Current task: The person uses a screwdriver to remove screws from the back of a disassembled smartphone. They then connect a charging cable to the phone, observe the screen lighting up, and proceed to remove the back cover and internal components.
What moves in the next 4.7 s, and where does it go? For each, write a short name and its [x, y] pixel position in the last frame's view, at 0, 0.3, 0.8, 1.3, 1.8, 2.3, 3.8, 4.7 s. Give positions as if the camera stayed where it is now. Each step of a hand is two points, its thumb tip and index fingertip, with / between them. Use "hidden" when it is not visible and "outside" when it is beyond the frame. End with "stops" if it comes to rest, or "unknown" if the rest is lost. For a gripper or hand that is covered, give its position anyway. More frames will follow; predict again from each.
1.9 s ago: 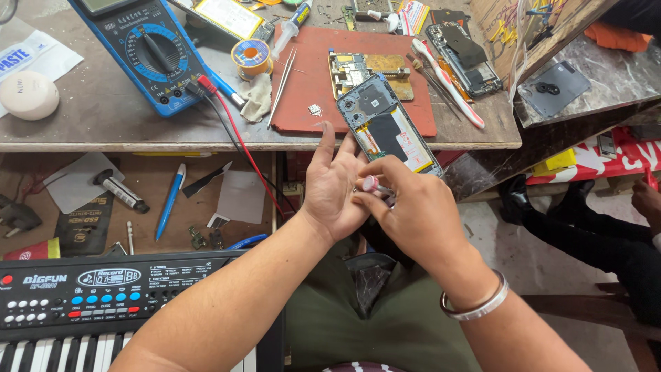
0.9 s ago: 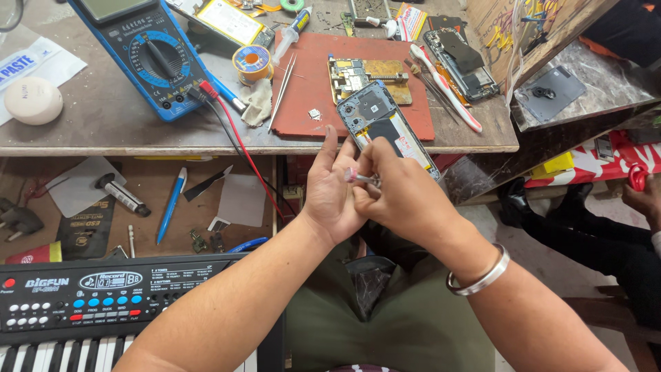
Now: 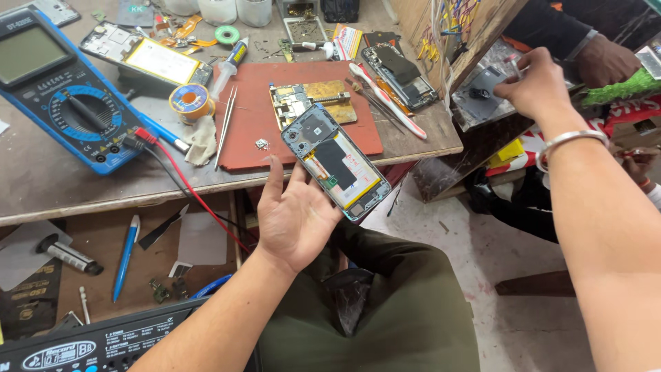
blue smartphone with exposed back: [336, 162] [335, 162] [336, 162] [331, 165] [332, 163] [329, 162] [293, 53] [290, 46]
silver screwdriver with pink cap: [518, 72] [509, 67] [515, 61] [447, 94] [380, 98] [385, 112] stops
red and white toothbrush: [388, 101] [388, 101] [388, 101] [388, 101] [382, 85] [399, 94] stops
left hand: [270, 156]/[320, 138] [270, 157]/[322, 139] [274, 157]/[321, 140] [283, 159]/[327, 142] [285, 156]/[330, 138] [284, 158]/[326, 143] [322, 74]/[283, 19] [324, 63]/[283, 1]
right hand: [487, 84]/[518, 56] [485, 81]/[514, 54] [490, 75]/[524, 46] [456, 102]/[444, 91] [378, 108]/[378, 99] [390, 183]/[387, 177] [323, 142]/[313, 123] [326, 132]/[307, 111]

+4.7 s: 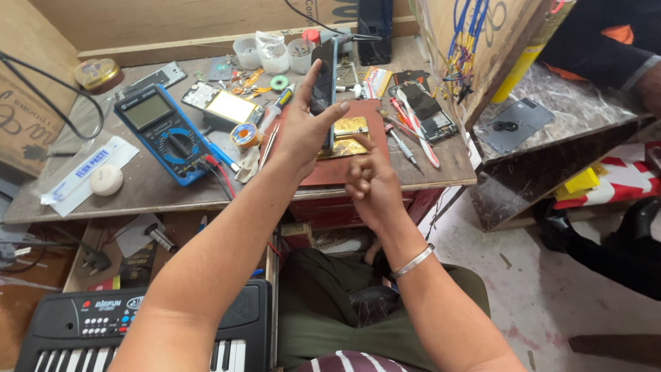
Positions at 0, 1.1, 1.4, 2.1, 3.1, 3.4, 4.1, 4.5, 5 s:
blue smartphone with exposed back: [324, 90] [318, 175] [323, 178] [318, 163] [332, 185] [347, 196] [358, 206] [362, 208] [363, 211]
left hand: [350, 104]/[321, 55] [291, 178]/[333, 156] [298, 183]/[338, 157] [299, 166]/[332, 143] [293, 181]/[356, 169] [313, 186]/[364, 185] [328, 191]/[380, 199] [335, 187]/[384, 205] [335, 189]/[384, 197]
right hand: [356, 160]/[343, 141] [363, 219]/[368, 210] [370, 221]/[380, 216] [356, 203]/[364, 203] [368, 209]/[380, 183] [380, 172]/[391, 147] [389, 155]/[399, 160] [375, 153]/[403, 169] [365, 153]/[405, 173]

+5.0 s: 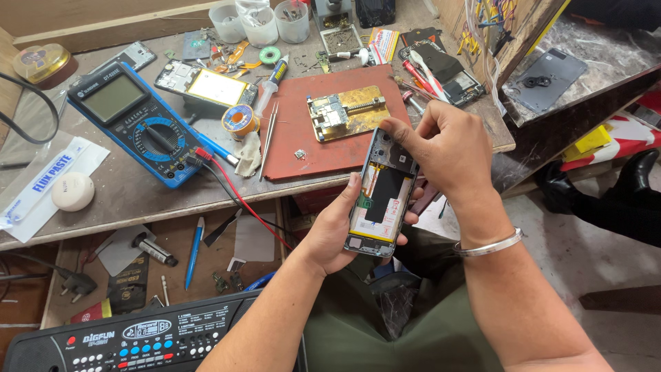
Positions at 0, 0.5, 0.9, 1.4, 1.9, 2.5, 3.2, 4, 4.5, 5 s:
blue smartphone with exposed back: [384, 192] [370, 180] [351, 170] [348, 167] [348, 168] [395, 147] [431, 115] [525, 44] stops
left hand: [352, 171]/[406, 174] [337, 167]/[389, 162] [332, 168]/[357, 148] [320, 167]/[360, 143] [323, 168]/[359, 143] [371, 195]/[358, 142] [366, 200]/[373, 182] outside outside outside
right hand: [381, 126]/[426, 144] [425, 127]/[428, 113] [356, 238]/[379, 191] [350, 239]/[352, 202] [354, 238]/[361, 188] [394, 184]/[415, 150] [419, 161]/[423, 118] [472, 62]/[512, 32] [467, 65]/[511, 34] [468, 65]/[509, 39]

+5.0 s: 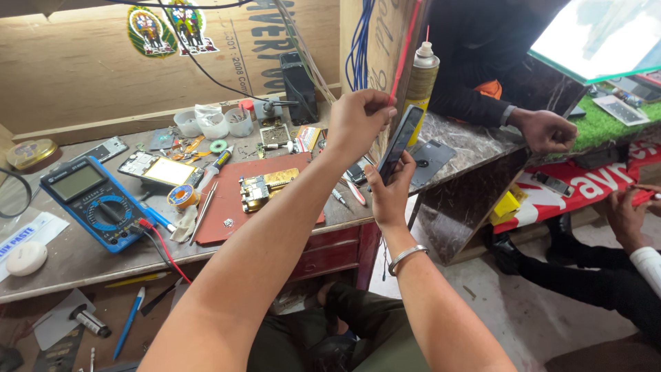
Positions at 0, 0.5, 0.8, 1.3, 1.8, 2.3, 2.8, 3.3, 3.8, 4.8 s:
blue smartphone with exposed back: [401, 142] [396, 144] [395, 144] [394, 143] [395, 146] [393, 145] [393, 146] [356, 154] [329, 165] [329, 164]
thin red cable: [405, 50] [403, 60] [402, 63] [399, 63] [402, 68] [400, 66] [408, 65] stops
left hand: [395, 108]/[394, 99] [389, 122]/[392, 112] [390, 122]/[390, 114] [386, 119]/[386, 112] [385, 125]/[386, 119] [384, 120]/[385, 111] [382, 95]/[361, 60] [336, 145]/[324, 119] [302, 159]/[290, 147] [296, 151]/[297, 144]
right hand: [363, 156]/[396, 136] [361, 157]/[393, 138] [361, 159]/[393, 139] [361, 161]/[390, 141] [358, 167]/[394, 143] [359, 162]/[393, 142] [356, 160]/[394, 141] [331, 184]/[369, 148] [320, 199]/[349, 154] [322, 199]/[349, 155]

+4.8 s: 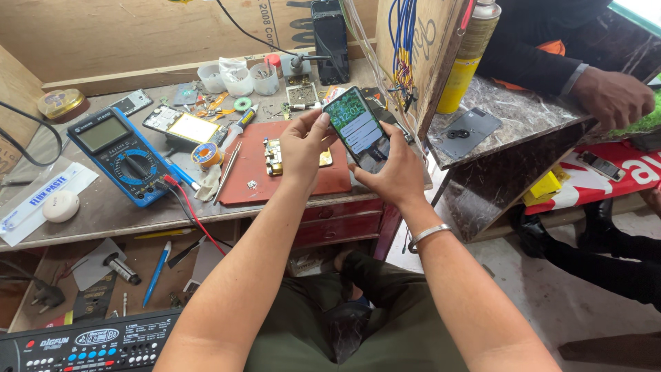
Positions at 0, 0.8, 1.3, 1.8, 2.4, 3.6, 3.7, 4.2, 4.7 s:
blue smartphone with exposed back: [358, 129] [358, 122] [355, 128] [362, 125] [379, 120] [369, 199] [372, 190] [325, 185] [321, 179]
small SIM card tray: [326, 112] hidden hidden [454, 145] stops
left hand: [325, 112]/[326, 105] [373, 137]/[375, 125] [456, 136]/[460, 137] [454, 165]/[462, 150] [353, 206]/[359, 199] [324, 199]/[322, 213] [322, 181]/[323, 196] [325, 188]/[329, 172] [334, 186]/[326, 163]
right hand: [348, 166]/[381, 120] [350, 159]/[380, 123] [343, 162]/[384, 114] [346, 159]/[391, 112] [352, 154]/[401, 112] [412, 190]/[423, 167] [412, 193]/[430, 170] [338, 228]/[359, 214] [361, 219]/[372, 207]

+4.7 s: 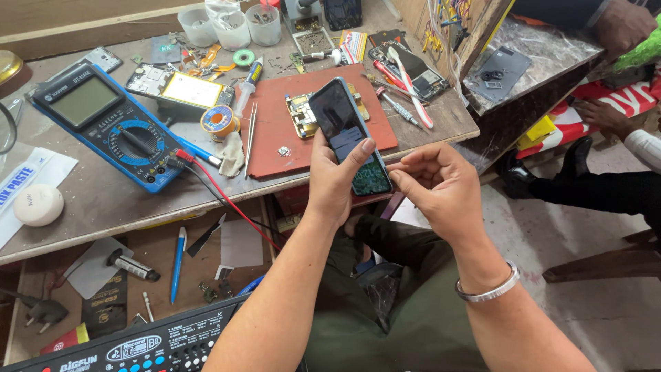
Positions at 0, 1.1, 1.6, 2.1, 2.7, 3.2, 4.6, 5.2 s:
blue smartphone with exposed back: [349, 136] [350, 136] [353, 138] [367, 146] [373, 155] [376, 157] [421, 183] [396, 151]
left hand: [369, 142]/[350, 118] [375, 144]/[345, 113] [379, 145]/[351, 112] [388, 156]/[363, 114] [401, 167]/[361, 116] [402, 177]/[357, 115] [417, 210]/[414, 145] [384, 161]/[382, 132]
right hand: [398, 175]/[408, 161] [391, 176]/[414, 162] [388, 170]/[413, 165] [392, 139]/[405, 125] [403, 108]/[394, 95] [416, 112]/[406, 110] [427, 190]/[417, 147] [425, 172]/[481, 157]

